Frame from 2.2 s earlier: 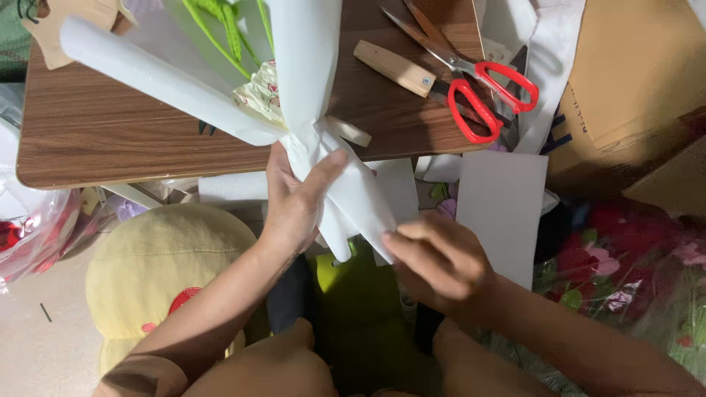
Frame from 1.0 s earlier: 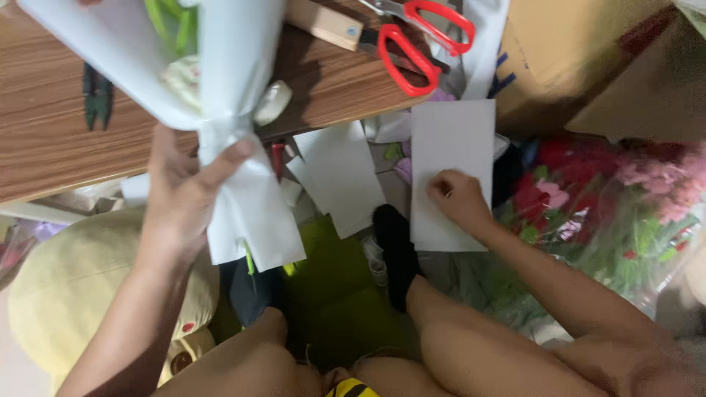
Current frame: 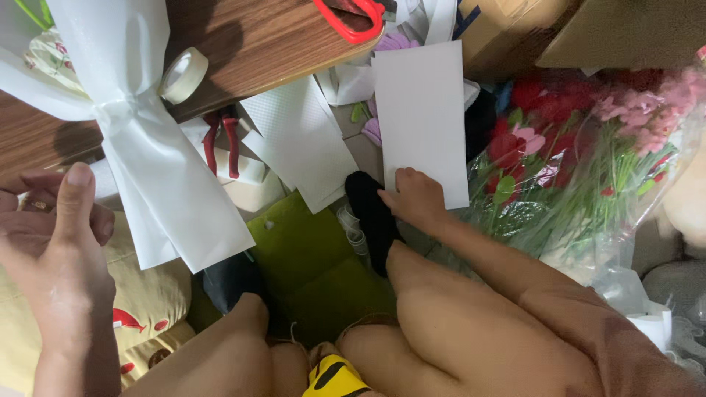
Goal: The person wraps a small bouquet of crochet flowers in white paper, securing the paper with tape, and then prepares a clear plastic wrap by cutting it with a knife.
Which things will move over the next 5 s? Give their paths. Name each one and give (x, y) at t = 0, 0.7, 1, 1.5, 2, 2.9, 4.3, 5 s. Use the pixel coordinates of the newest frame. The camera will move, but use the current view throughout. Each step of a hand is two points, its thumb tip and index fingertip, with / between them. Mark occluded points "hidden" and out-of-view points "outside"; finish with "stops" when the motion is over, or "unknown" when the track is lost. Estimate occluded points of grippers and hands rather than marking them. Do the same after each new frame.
left hand: (76, 169)/(54, 186) (71, 172)/(41, 186) (22, 177)/(26, 196) (38, 176)/(47, 191) (45, 172)/(48, 191) (112, 168)/(221, 45) outside unknown
right hand: (379, 192)/(402, 191) (401, 185)/(411, 187) (410, 183)/(416, 188) (433, 154)/(467, 124) (433, 155)/(456, 130) (588, 50)/outside outside outside

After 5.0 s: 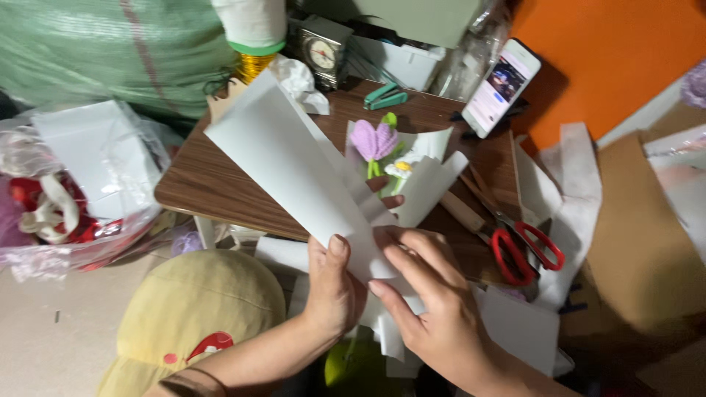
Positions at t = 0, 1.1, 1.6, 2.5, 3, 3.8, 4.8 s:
white wrapping paper sheet: (320, 193) (324, 218) (341, 221) (356, 207) (362, 212) (314, 206) (389, 211)
left hand: (340, 242)/(363, 183) (382, 255)/(397, 209) (333, 273)/(409, 202) (331, 220)/(395, 205) (333, 222)/(400, 205) (289, 230)/(343, 170) (382, 246)/(373, 243)
right hand: (374, 279)/(383, 249) (381, 283)/(369, 247) (392, 277)/(377, 247) (383, 270)/(379, 228) (382, 266)/(386, 233) (359, 276)/(359, 261) (392, 244)/(395, 238)

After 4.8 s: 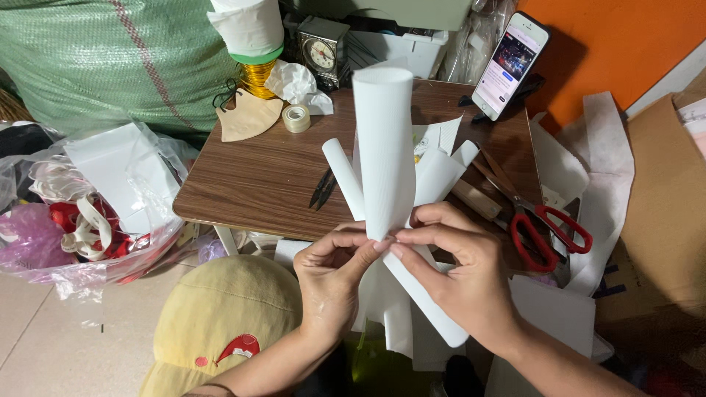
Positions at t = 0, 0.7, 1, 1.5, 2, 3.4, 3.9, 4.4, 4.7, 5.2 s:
crochet flower bouquet wrapped in white paper: (428, 176) (428, 176) (428, 176) (428, 176) (409, 197) (360, 190) (370, 204) (363, 203) (366, 203) (371, 194)
white wrapping paper sheet: (388, 210) (381, 230) (388, 234) (307, 225) (344, 238) (371, 217) (374, 220) (373, 219) (369, 219) (376, 213)
left hand: (386, 245)/(376, 243) (389, 254)/(380, 259) (388, 251)/(376, 258) (298, 235)/(296, 234) (341, 239)/(330, 249) (393, 226)/(382, 242) (389, 238)/(385, 242) (387, 244)/(385, 247) (392, 244)/(388, 235) (398, 239)/(392, 232)
right hand: (393, 244)/(396, 238) (399, 250)/(403, 249) (396, 251)/(400, 250) (452, 237)/(455, 229) (412, 241)/(421, 237) (392, 246)/(386, 238) (391, 239)/(388, 231) (396, 240)/(385, 231) (398, 241)/(388, 233) (409, 244)/(406, 237)

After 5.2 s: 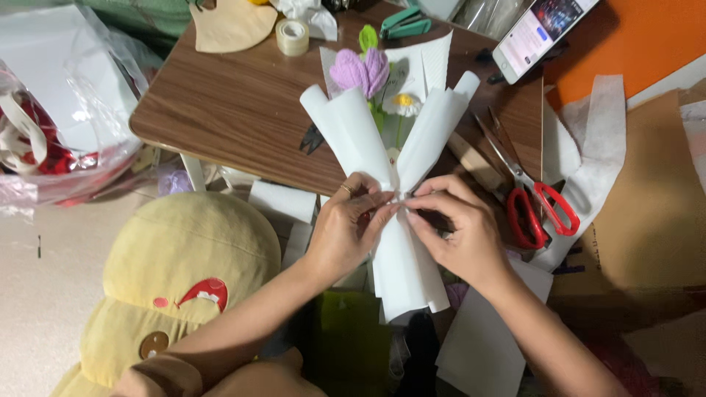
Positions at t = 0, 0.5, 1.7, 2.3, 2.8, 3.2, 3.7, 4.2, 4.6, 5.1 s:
crochet flower bouquet wrapped in white paper: (397, 157) (400, 156) (400, 159) (401, 158) (394, 150) (395, 152) (398, 152) (392, 154) (383, 168) (422, 173)
white wrapping paper sheet: (377, 174) (378, 171) (379, 174) (380, 173) (374, 166) (374, 167) (377, 180) (380, 186) (374, 208) (392, 206)
roll of clear tape: hidden hidden (430, 197) (448, 191) (427, 183) (399, 203) (367, 209) (348, 217) (335, 223) (342, 224)
left hand: (398, 207)/(391, 197) (402, 210)/(388, 193) (403, 207)/(396, 194) (402, 206)/(395, 191) (402, 207)/(396, 191) (400, 208)/(393, 188) (378, 214)/(365, 217) (364, 216)/(350, 230) (358, 221)/(337, 234) (372, 221)/(345, 234)
right hand: (408, 214)/(406, 206) (413, 211)/(406, 204) (436, 222)/(428, 197) (446, 217)/(450, 196) (432, 194)/(429, 178) (406, 210)/(402, 193) (400, 211)/(384, 184) (405, 208)/(432, 183) (391, 231)/(397, 210) (420, 234)/(418, 208)

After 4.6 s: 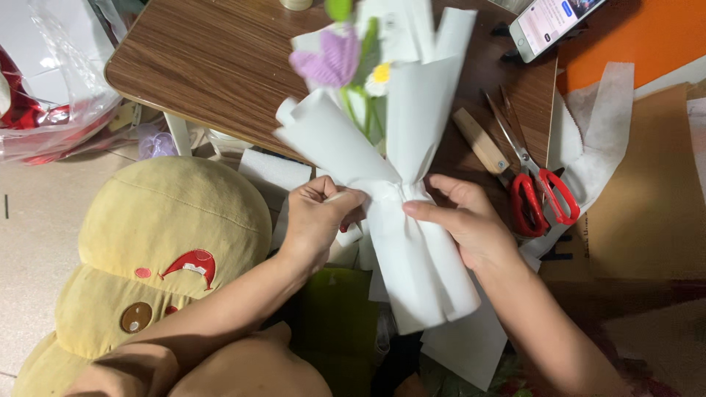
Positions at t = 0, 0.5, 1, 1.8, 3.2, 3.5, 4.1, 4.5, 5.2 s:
crochet flower bouquet wrapped in white paper: (392, 143) (432, 151) (413, 156) (439, 154) (401, 159) (440, 182) (451, 176) (456, 166) (457, 164)
white wrapping paper sheet: (378, 185) (396, 184) (382, 198) (411, 191) (347, 198) (392, 222) (415, 209) (400, 204) (409, 205)
roll of clear tape: (336, 198) (344, 200) (343, 202) (361, 215) hidden hidden hidden hidden hidden
left hand: (361, 198)/(338, 211) (376, 199)/(347, 211) (375, 204)/(366, 191) (385, 218)/(395, 189) (393, 215)/(377, 203) (389, 241)/(389, 213) (390, 248)/(389, 207) (390, 244)/(389, 211) (392, 244)/(386, 203)
right hand: (396, 211)/(402, 189) (425, 215)/(423, 188) (415, 228)/(410, 199) (431, 222)/(412, 203) (417, 251)/(417, 212) (434, 306)/(492, 265) (469, 193)/(496, 176) (479, 230)/(529, 186) (450, 208)/(496, 200)

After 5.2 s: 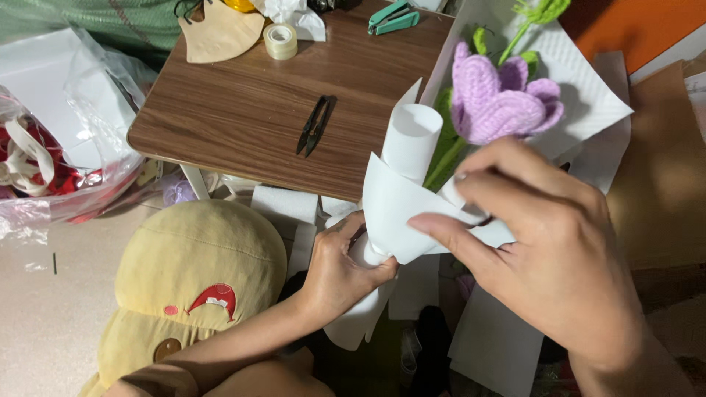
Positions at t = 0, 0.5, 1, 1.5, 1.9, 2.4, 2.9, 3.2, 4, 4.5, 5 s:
crochet flower bouquet wrapped in white paper: (441, 176) (445, 170) (456, 176) (373, 176) (402, 185) (372, 164) (378, 158) (327, 126) (259, 106) (260, 113) (277, 117)
white wrapping paper sheet: (395, 221) (393, 217) (377, 227) (325, 216) (364, 206) (337, 179) (340, 171) (289, 139) (230, 131) (227, 129) (238, 124)
roll of clear tape: hidden hidden hidden hidden (441, 240) (470, 225) (473, 220) (455, 199) (379, 181) stops
black thread snips: (316, 125) (316, 125) (316, 125) hidden hidden hidden hidden hidden (361, 122) (380, 139) (361, 151)
left hand: (392, 259)/(381, 221) (391, 264)/(391, 238) (401, 265)/(389, 244) (391, 252)/(381, 229) (422, 264)/(408, 218) (396, 225)/(382, 198) (397, 224)/(380, 190) (326, 194)/(314, 169) (292, 174)/(276, 155) (292, 173)/(272, 151) (304, 177)/(286, 149)
right hand: (419, 218)/(459, 206) (377, 245)/(399, 169) (362, 162)/(412, 187) (475, 248)/(486, 258) (424, 229)/(424, 233) (463, 226)/(458, 216) (469, 220)/(471, 212) (461, 201)/(457, 194) (345, 142)/(346, 142) (358, 139)/(351, 142) (343, 164)/(355, 147)

